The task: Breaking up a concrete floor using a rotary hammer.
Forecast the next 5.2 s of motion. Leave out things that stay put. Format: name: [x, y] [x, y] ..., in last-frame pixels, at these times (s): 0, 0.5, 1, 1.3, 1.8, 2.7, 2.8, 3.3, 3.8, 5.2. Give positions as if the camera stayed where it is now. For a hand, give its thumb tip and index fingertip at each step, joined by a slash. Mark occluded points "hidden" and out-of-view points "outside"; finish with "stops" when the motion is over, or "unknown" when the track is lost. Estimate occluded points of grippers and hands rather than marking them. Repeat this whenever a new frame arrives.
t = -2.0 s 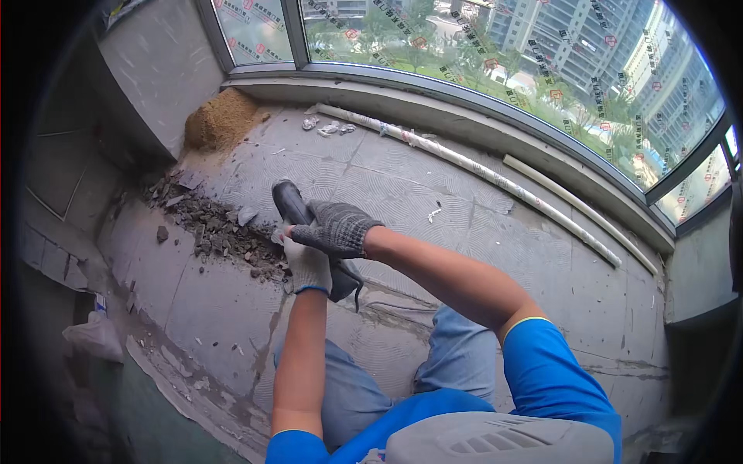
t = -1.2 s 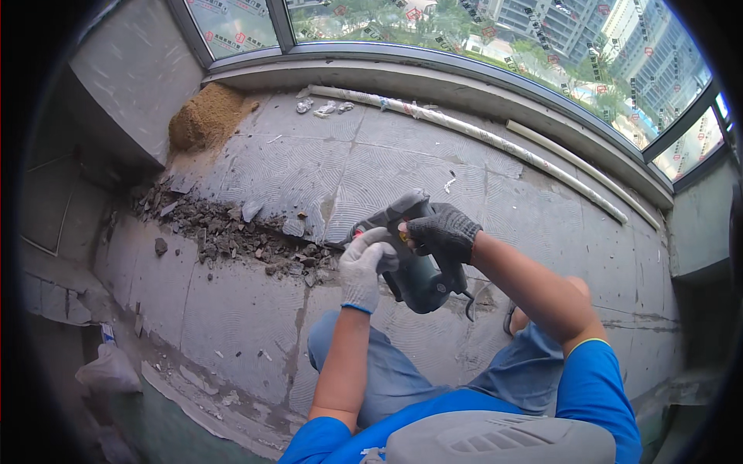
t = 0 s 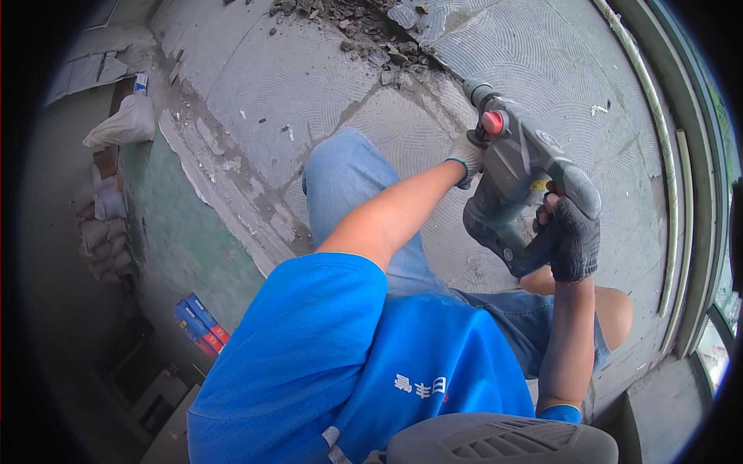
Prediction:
gray-green rotary hammer: [517, 171] [512, 160] [514, 153] [518, 148] [489, 136] [530, 231] [531, 228] [520, 195] [521, 192] [487, 161]
left hand: [490, 146]/[488, 148] [489, 136]/[479, 144] [489, 129]/[480, 138] [486, 129]/[475, 135] [467, 117]/[457, 123] [501, 197]/[495, 202] [500, 199]/[494, 201] [493, 183]/[489, 183] [489, 174]/[489, 174] [467, 136]/[470, 133]
right hand: [553, 197]/[550, 183] [554, 191]/[552, 177] [562, 180]/[559, 170] [561, 173]/[556, 165] [530, 164]/[529, 157] [572, 283]/[570, 256] [568, 278]/[566, 256] [549, 238]/[551, 226] [553, 231]/[552, 221] [514, 204]/[511, 205]

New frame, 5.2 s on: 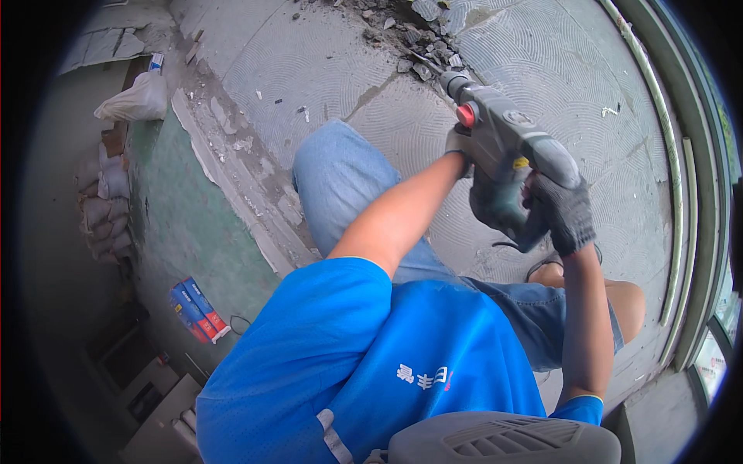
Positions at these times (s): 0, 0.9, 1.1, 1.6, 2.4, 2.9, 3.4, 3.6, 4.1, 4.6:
gray-green rotary hammer: [502, 145] [458, 131] [455, 105] [568, 183] [558, 220] [551, 217] [533, 232] [530, 229] [527, 220] [525, 214]
left hand: [480, 124]/[483, 122] [446, 101]/[455, 102] [457, 101]/[463, 93] [530, 176]/[532, 173] [523, 202]/[522, 210] [520, 199]/[519, 201] [507, 212]/[507, 198] [505, 213]/[508, 201] [503, 215]/[506, 194] [506, 201]/[505, 181]
right hand: [533, 180]/[529, 183] [461, 172]/[475, 155] [461, 134]/[474, 119] [612, 239]/[607, 213] [607, 260]/[604, 246] [588, 256]/[586, 247] [558, 278]/[558, 277] [553, 275]/[552, 278] [550, 271]/[548, 271] [549, 262]/[549, 259]

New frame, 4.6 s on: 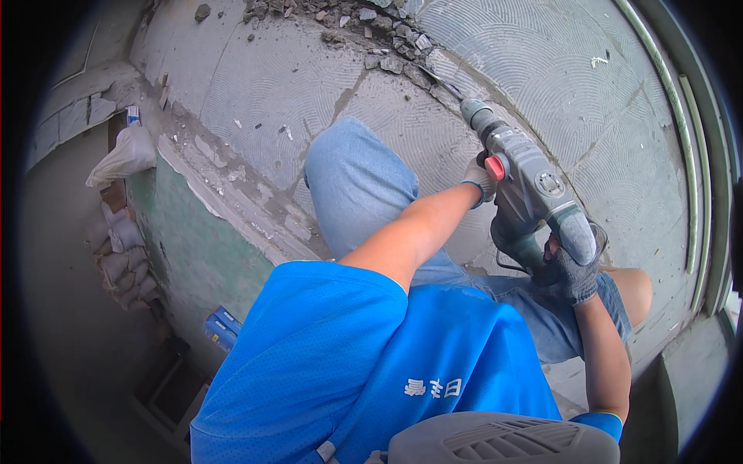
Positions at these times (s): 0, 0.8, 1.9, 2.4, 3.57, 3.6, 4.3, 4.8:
gray-green rotary hammer: [528, 191] [537, 181] [599, 214] [605, 213] [600, 201] [595, 196] [597, 194] [582, 199]
left hand: [509, 177]/[504, 156] [509, 146]/[514, 141] [571, 200]/[571, 200] [562, 201]/[558, 200] [548, 181]/[545, 179] [551, 183]/[548, 181] [549, 179]/[549, 178] [557, 180]/[556, 178]
right hand: [555, 243]/[555, 239] [574, 254]/[574, 241] [636, 259]/[635, 248] [652, 249]/[645, 236] [639, 223]/[633, 212] [639, 224]/[633, 214] [637, 218]/[632, 209] [624, 255]/[622, 235]

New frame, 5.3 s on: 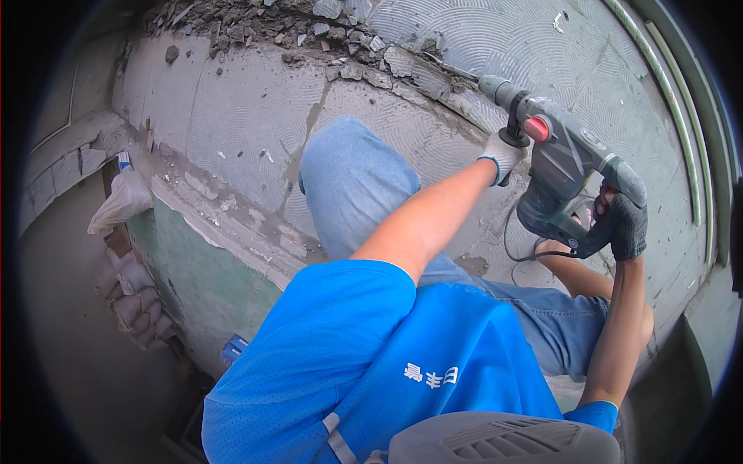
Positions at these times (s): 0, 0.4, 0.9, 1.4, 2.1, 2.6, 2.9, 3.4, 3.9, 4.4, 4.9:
gray-green rotary hammer: [562, 162] [541, 150] [493, 137] [572, 166] [560, 203] [562, 174] [558, 187] [534, 173] [529, 165] [467, 114] [487, 119]
left hand: [527, 146]/[522, 148] [511, 130]/[505, 133] [466, 126]/[463, 123] [523, 150]/[519, 158] [506, 194]/[502, 192] [515, 162]/[516, 165] [505, 177]/[497, 180] [485, 155]/[472, 157] [472, 146]/[459, 146] [414, 103]/[402, 104] [431, 118]/[419, 108]
right hand: [610, 194]/[606, 181] [586, 177]/[584, 169] [533, 174]/[530, 167] [648, 222]/[635, 189] [639, 234]/[622, 217] [630, 189]/[617, 183] [614, 209]/[604, 205] [590, 187]/[583, 185] [582, 174]/[576, 172] [523, 121]/[517, 123] [552, 131]/[541, 126]

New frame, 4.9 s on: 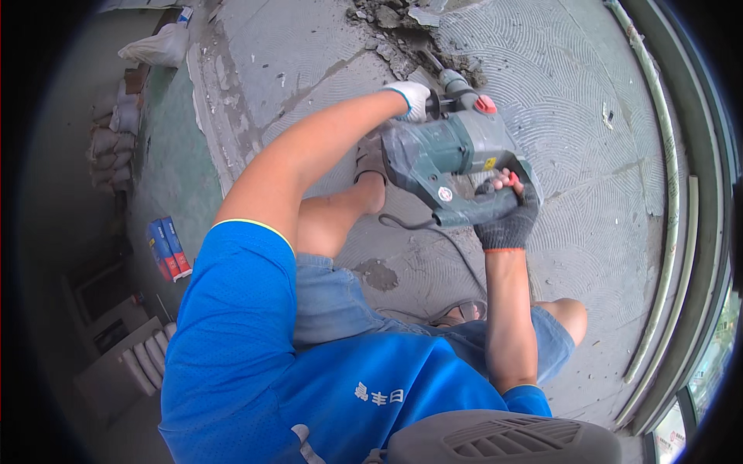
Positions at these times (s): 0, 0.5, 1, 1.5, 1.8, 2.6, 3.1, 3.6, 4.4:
gray-green rotary hammer: [467, 145] [506, 240] [466, 158] [462, 122] [497, 227] [451, 111] [493, 221] [534, 349] [496, 294]
left hand: [422, 120]/[419, 107] [455, 204]/[448, 193] [425, 135]/[420, 131] [418, 98]/[413, 92] [448, 188]/[440, 183] [408, 99]/[402, 95] [453, 182]/[444, 168] [493, 307]/[489, 293] [467, 249]/[457, 237]
right hand: [518, 185]/[510, 175] [570, 296]/[558, 272] [526, 197]/[516, 197] [510, 149]/[505, 149] [551, 274]/[540, 260] [501, 141]/[495, 144] [542, 280]/[535, 247] [573, 406]/[571, 379] [548, 345]/[545, 338]

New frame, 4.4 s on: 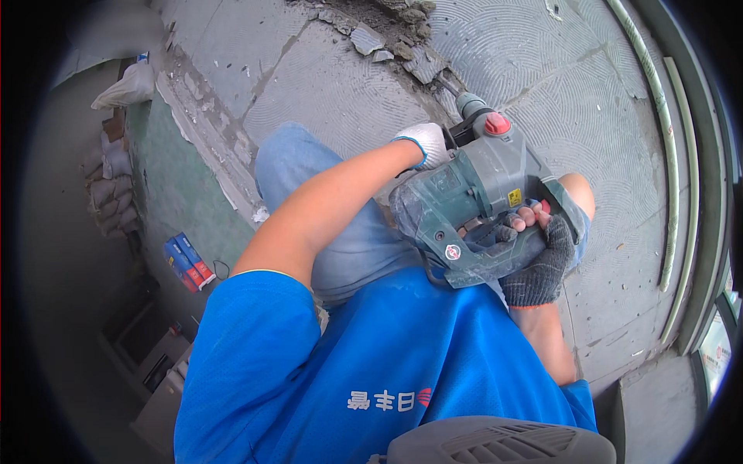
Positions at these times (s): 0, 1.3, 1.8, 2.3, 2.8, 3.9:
gray-green rotary hammer: [483, 181] [425, 104] [480, 234] [455, 151] [425, 113] [491, 287]
left hand: [448, 153]/[438, 147] [391, 80]/[384, 71] [438, 183]/[448, 183] [418, 117]/[418, 121] [394, 83]/[388, 79] [466, 254]/[462, 251]
right hand: [546, 211]/[541, 205] [469, 133]/[467, 130] [529, 282]/[526, 268] [504, 188]/[500, 189] [462, 145]/[462, 143] [537, 365]/[526, 344]

